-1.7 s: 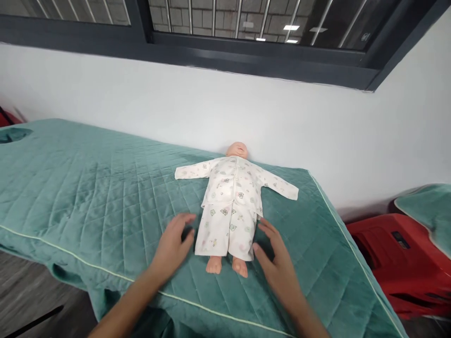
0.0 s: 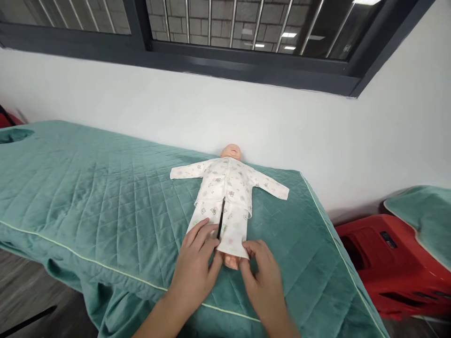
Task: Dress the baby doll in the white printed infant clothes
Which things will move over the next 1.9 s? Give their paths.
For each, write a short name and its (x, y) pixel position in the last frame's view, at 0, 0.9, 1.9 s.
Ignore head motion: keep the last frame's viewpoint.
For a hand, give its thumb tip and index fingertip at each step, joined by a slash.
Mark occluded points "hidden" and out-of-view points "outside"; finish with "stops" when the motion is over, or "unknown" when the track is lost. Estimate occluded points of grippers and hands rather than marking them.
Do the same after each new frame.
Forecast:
white printed baby pants: (220, 225) (217, 224) (217, 234)
left hand: (216, 247)/(222, 246) (192, 249)/(195, 243) (204, 175)/(210, 175)
right hand: (244, 253)/(239, 248) (215, 252)/(210, 243) (255, 185)/(253, 183)

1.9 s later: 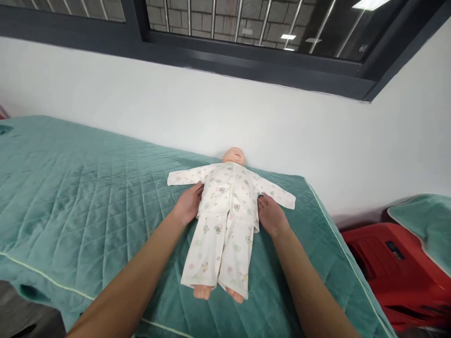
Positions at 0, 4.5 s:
white printed baby shirt: (229, 192) (237, 187)
left hand: (205, 183)/(212, 183) (238, 158)/(243, 162)

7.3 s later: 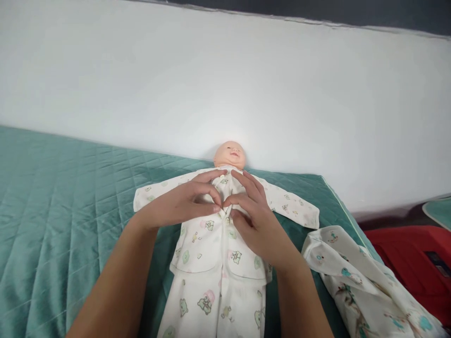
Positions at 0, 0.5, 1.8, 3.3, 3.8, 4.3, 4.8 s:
baby doll: (225, 228) (225, 228) (225, 228) (225, 228) (225, 228) (233, 230) (240, 233)
white printed baby shirt: (224, 225) (224, 226) (223, 209) (223, 209) (213, 211) (187, 217) (188, 214)
left hand: (221, 209)/(220, 211) (227, 222)/(227, 224) (198, 171)/(194, 175) (172, 184)/(179, 177) (173, 179)/(176, 179) (165, 182)/(179, 175) (164, 191)/(175, 179)
right hand: (240, 210)/(224, 210) (237, 211)/(229, 214) (264, 186)/(268, 183) (273, 187)/(266, 178) (180, 184)/(177, 180) (187, 187)/(187, 179) (195, 178)/(197, 170)

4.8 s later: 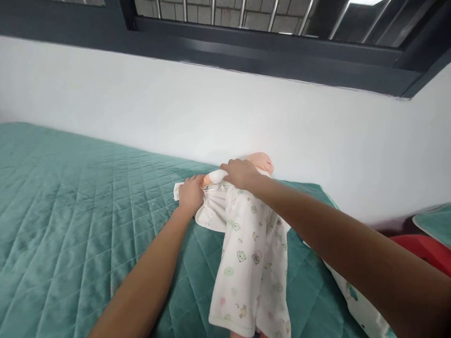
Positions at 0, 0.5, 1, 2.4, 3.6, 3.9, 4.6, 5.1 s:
baby doll: (258, 221) (252, 221) (249, 216) (237, 217) (226, 215) (225, 217) (238, 212) (238, 212)
white printed baby shirt: (214, 207) (213, 209) (251, 202) (285, 209) (282, 212) stops
white printed baby pants: (254, 258) (254, 258) (254, 258) (254, 258) (254, 258) (254, 258) (232, 246) (235, 242)
left hand: (197, 186)/(205, 179) (202, 186)/(206, 176) (201, 187)/(203, 177) (271, 195)/(271, 192) (260, 185)/(264, 181) (262, 191)/(265, 186) (221, 183)/(217, 177) (226, 174)/(224, 172)
right hand: (224, 177)/(224, 172) (216, 184)/(215, 182) (277, 190)/(271, 182) (288, 190)/(283, 188) (293, 189)/(293, 185) (294, 188)/(295, 185) (264, 185)/(261, 192) (261, 186)/(256, 191)

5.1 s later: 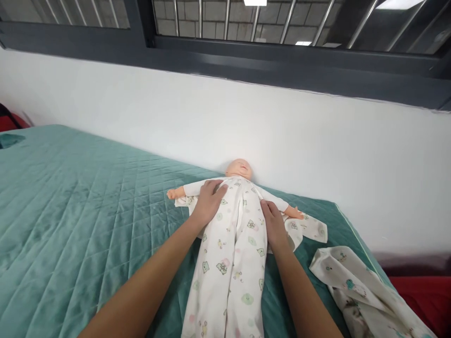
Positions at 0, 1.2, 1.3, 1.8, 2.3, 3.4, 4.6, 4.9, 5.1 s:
white printed baby pants: (230, 258) (228, 283) (229, 286) (227, 297) (227, 294) (227, 284) (220, 290) stops
left hand: (226, 184)/(225, 182) (234, 205)/(224, 210) (227, 209)/(217, 216) (212, 231)/(209, 232) (201, 238)/(210, 228) (203, 235)/(208, 234) (188, 276)/(201, 260) (189, 288)/(196, 292) outside/(197, 314)
right hand: (262, 199)/(257, 204) (238, 211)/(248, 219) (239, 214)/(249, 221) (247, 234)/(260, 242) (251, 258)/(257, 253) (249, 261)/(264, 270) (241, 317)/(256, 329) (233, 326)/(243, 314) (234, 317)/(241, 306)

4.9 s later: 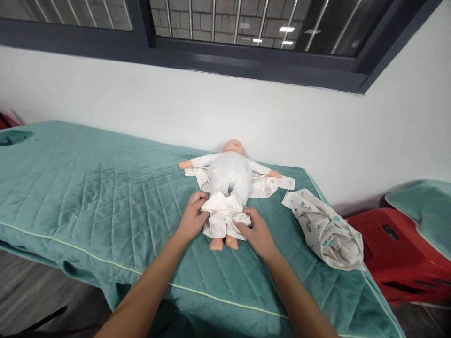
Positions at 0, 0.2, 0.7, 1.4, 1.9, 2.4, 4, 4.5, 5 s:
baby doll: (230, 181) (230, 181) (230, 181) (230, 181) hidden hidden (238, 183) (211, 172) (150, 166)
white printed baby pants: (225, 216) (225, 218) (225, 223) (224, 249) (209, 195) (235, 200) (183, 224) stops
left hand: (208, 211)/(212, 212) (213, 235)/(215, 220) (218, 250)/(216, 215) (176, 263)/(203, 235) unknown
right hand: (236, 221)/(241, 219) (236, 220)/(240, 216) (228, 257)/(232, 237) (251, 234)/(260, 250) unknown

